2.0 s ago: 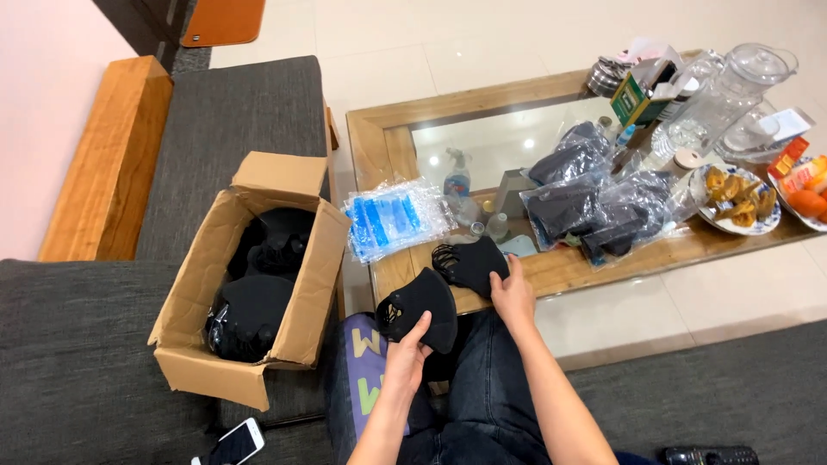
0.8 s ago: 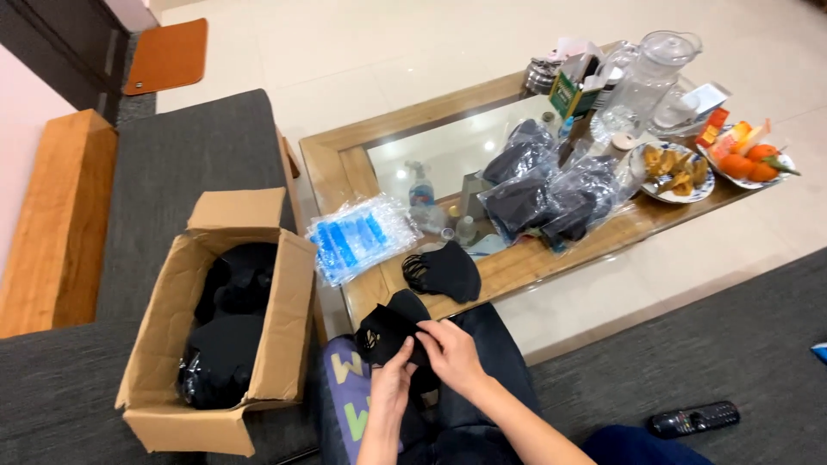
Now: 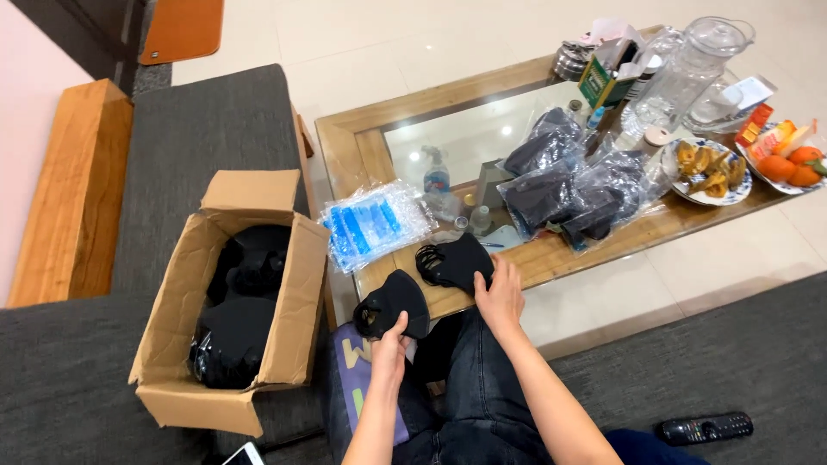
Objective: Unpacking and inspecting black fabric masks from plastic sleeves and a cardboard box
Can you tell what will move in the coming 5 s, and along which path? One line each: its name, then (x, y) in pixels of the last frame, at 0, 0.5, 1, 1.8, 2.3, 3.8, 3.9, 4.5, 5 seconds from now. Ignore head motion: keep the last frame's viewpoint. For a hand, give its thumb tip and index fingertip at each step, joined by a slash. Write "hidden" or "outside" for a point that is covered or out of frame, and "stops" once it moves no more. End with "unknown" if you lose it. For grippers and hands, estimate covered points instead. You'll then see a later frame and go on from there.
stack of black fabric masks: (394, 307) (394, 304) (402, 310) (400, 324) (395, 323) (412, 329) (412, 328) (426, 337) (407, 330)
black fabric mask: hidden hidden hidden (405, 317) (435, 270) (457, 266) stops
black fabric mask: hidden hidden hidden hidden hidden hidden hidden (434, 334) (416, 326)
left hand: (404, 315)/(390, 302) (408, 304)/(394, 302) (413, 318)/(404, 306) (419, 326)/(403, 313) (409, 329)/(395, 320) (423, 335)/(408, 320) (423, 334)/(410, 319) (439, 347)/(426, 332) (421, 338)/(407, 322)
right hand: (479, 274)/(492, 254) (458, 277)/(471, 252) (466, 273)/(476, 249) (433, 319)/(431, 307) (454, 285)/(458, 281) (449, 296)/(446, 283) (430, 317)/(432, 290) (449, 309)/(442, 290) (432, 322)/(433, 307)

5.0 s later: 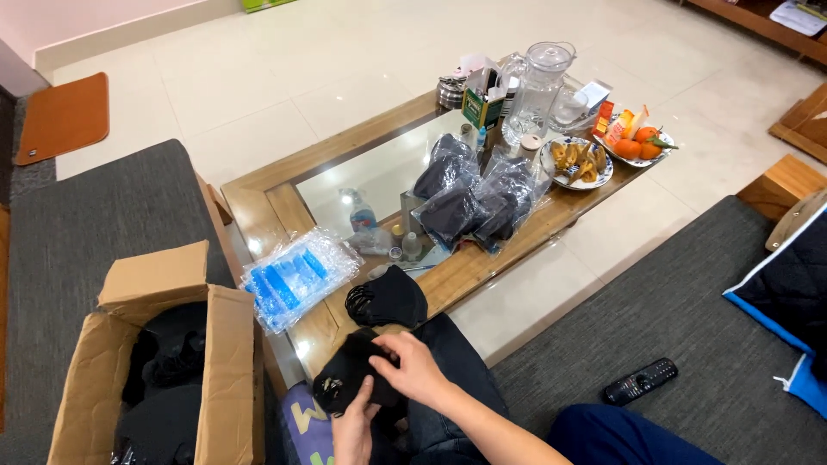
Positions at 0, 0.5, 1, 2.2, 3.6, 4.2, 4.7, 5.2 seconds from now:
black fabric mask: (359, 369) (352, 361) (388, 299) (383, 302) hidden hidden hidden hidden
black fabric mask: hidden hidden hidden (360, 369) (385, 297) stops
right hand: (374, 361)/(372, 345) (373, 347)/(371, 336) (408, 303)/(414, 291) (375, 353)/(368, 327) (400, 306)/(406, 295) (407, 309)/(410, 285) (402, 314)/(397, 305) (367, 365)/(360, 329)

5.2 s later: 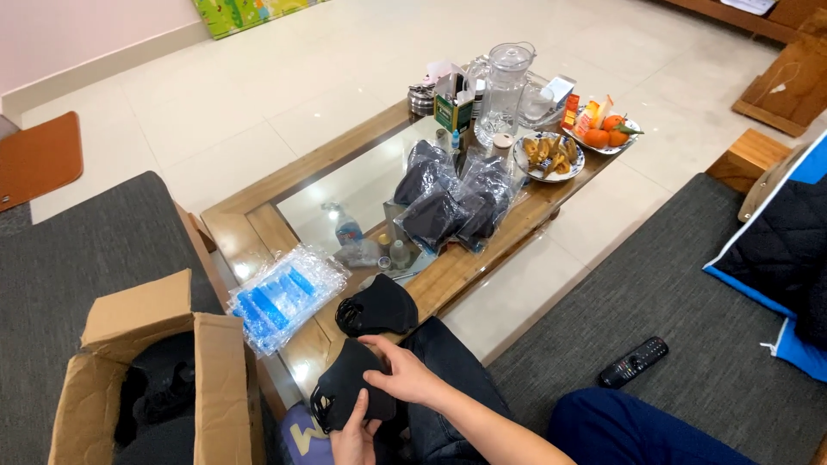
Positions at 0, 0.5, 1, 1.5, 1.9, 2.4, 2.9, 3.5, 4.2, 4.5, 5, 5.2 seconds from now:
stack of black fabric masks: (351, 386) (360, 394) (326, 396) (349, 388) (354, 385) (353, 380) (363, 354) (375, 368) (349, 378) (350, 384) (327, 389) (330, 389)
black fabric mask: (355, 381) (364, 387) (334, 387) (365, 313) (377, 307) (372, 309) (361, 320) (361, 320) (361, 320) (361, 320) hidden hidden
black fabric mask: hidden hidden hidden hidden hidden hidden hidden (371, 367) (341, 368) (333, 370) (374, 313) (375, 312)
left hand: (365, 392)/(353, 385) (378, 395)/(356, 384) (348, 391)/(345, 391) (363, 392)/(351, 388) (367, 391)/(350, 384) (370, 384)/(353, 374) (371, 357)/(364, 351) (383, 369)/(373, 360) (357, 368)/(348, 367) (354, 371)/(344, 367) (337, 376)/(325, 391) (341, 377)/(325, 392)
right hand: (367, 375)/(357, 340) (368, 360)/(367, 352) (359, 385)/(352, 371) (385, 322)/(390, 313) (402, 310)/(407, 297) (396, 320)/(398, 300) (385, 323)/(376, 316) (377, 340)/(374, 313) (374, 358)/(372, 346) (371, 358)/(368, 350) (400, 318)/(401, 312) (403, 315)/(404, 306)

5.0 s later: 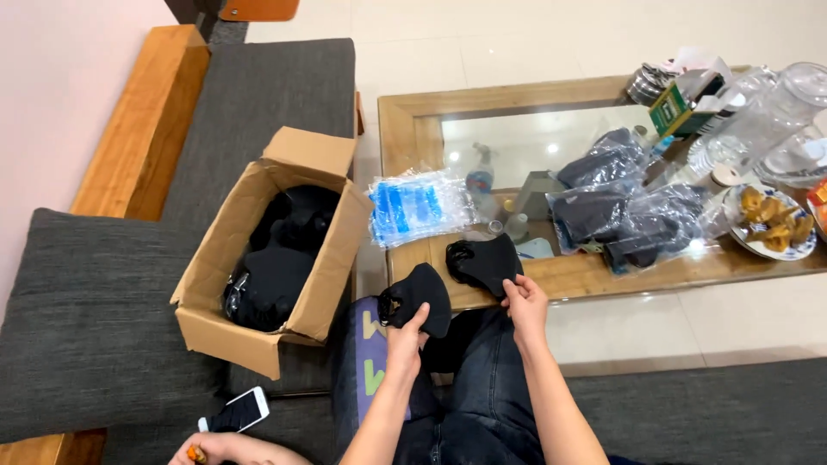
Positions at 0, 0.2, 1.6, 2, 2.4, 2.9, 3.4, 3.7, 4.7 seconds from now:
stack of black fabric masks: (417, 300) (420, 302) (431, 306) (444, 323) (446, 324) (418, 302) (424, 307) (426, 307) (438, 312)
black fabric mask: hidden hidden (435, 304) (450, 319) (451, 318) (424, 299) (490, 257) (494, 262) (494, 265)
left hand: (435, 296)/(412, 300) (437, 298)/(413, 301) (446, 305)/(424, 307) (456, 331)/(450, 314) (457, 332)/(453, 320) (433, 313)/(427, 302) (434, 320)/(424, 308) (436, 321)/(425, 310) (448, 322)/(435, 307)
right hand: (506, 282)/(509, 278) (511, 281)/(515, 275) (451, 306)/(461, 270) (471, 298)/(471, 275) (472, 299)/(474, 279) (447, 317)/(448, 306) (501, 274)/(502, 276) (511, 276)/(523, 268) (488, 283)/(495, 259)

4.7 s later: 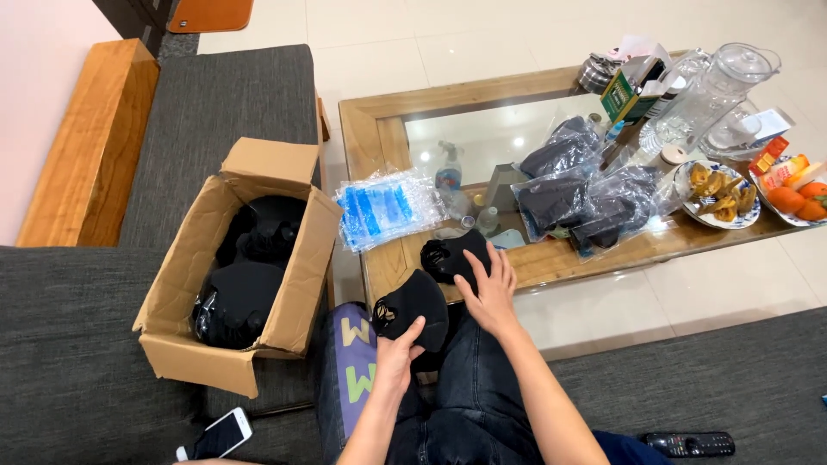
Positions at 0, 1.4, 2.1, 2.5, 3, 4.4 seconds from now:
black fabric mask: hidden (406, 308) (462, 260) stops
left hand: (422, 320)/(409, 306) (416, 320)/(402, 307) (412, 320)/(404, 311) (415, 321)/(401, 305) (424, 319)/(411, 304) (429, 326)/(427, 318)
right hand: (458, 278)/(463, 253) (435, 304)/(424, 299) (481, 270)/(491, 258) (480, 272)/(487, 258) (438, 295)/(443, 267) (440, 303)/(441, 288)

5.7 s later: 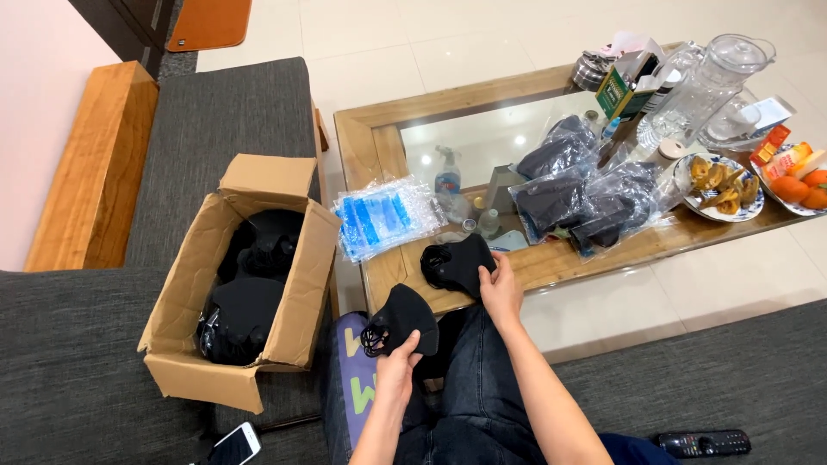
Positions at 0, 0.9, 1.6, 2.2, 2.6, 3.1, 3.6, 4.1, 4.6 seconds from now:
stack of black fabric masks: (402, 323) (418, 325) (416, 333) (403, 323) (401, 322) (403, 322) (405, 321) (421, 330) (421, 334)
black fabric mask: hidden (422, 321) (422, 326) (435, 274) (460, 263) (460, 264) (471, 266) stops
left hand: (417, 334)/(403, 323) (433, 332)/(421, 315) (434, 337)/(426, 331) (419, 332)/(406, 320) (417, 333)/(408, 323) (419, 333)/(408, 321) (422, 334)/(412, 321) (429, 341)/(416, 321) (430, 343)/(421, 325)
right hand: (482, 268)/(489, 255) (436, 309)/(435, 287) (440, 307)/(437, 295) (452, 286)/(456, 282) (483, 272)/(491, 262) (482, 274)/(486, 260) (427, 313)/(428, 291) (435, 311)/(433, 289) (436, 311)/(430, 292)

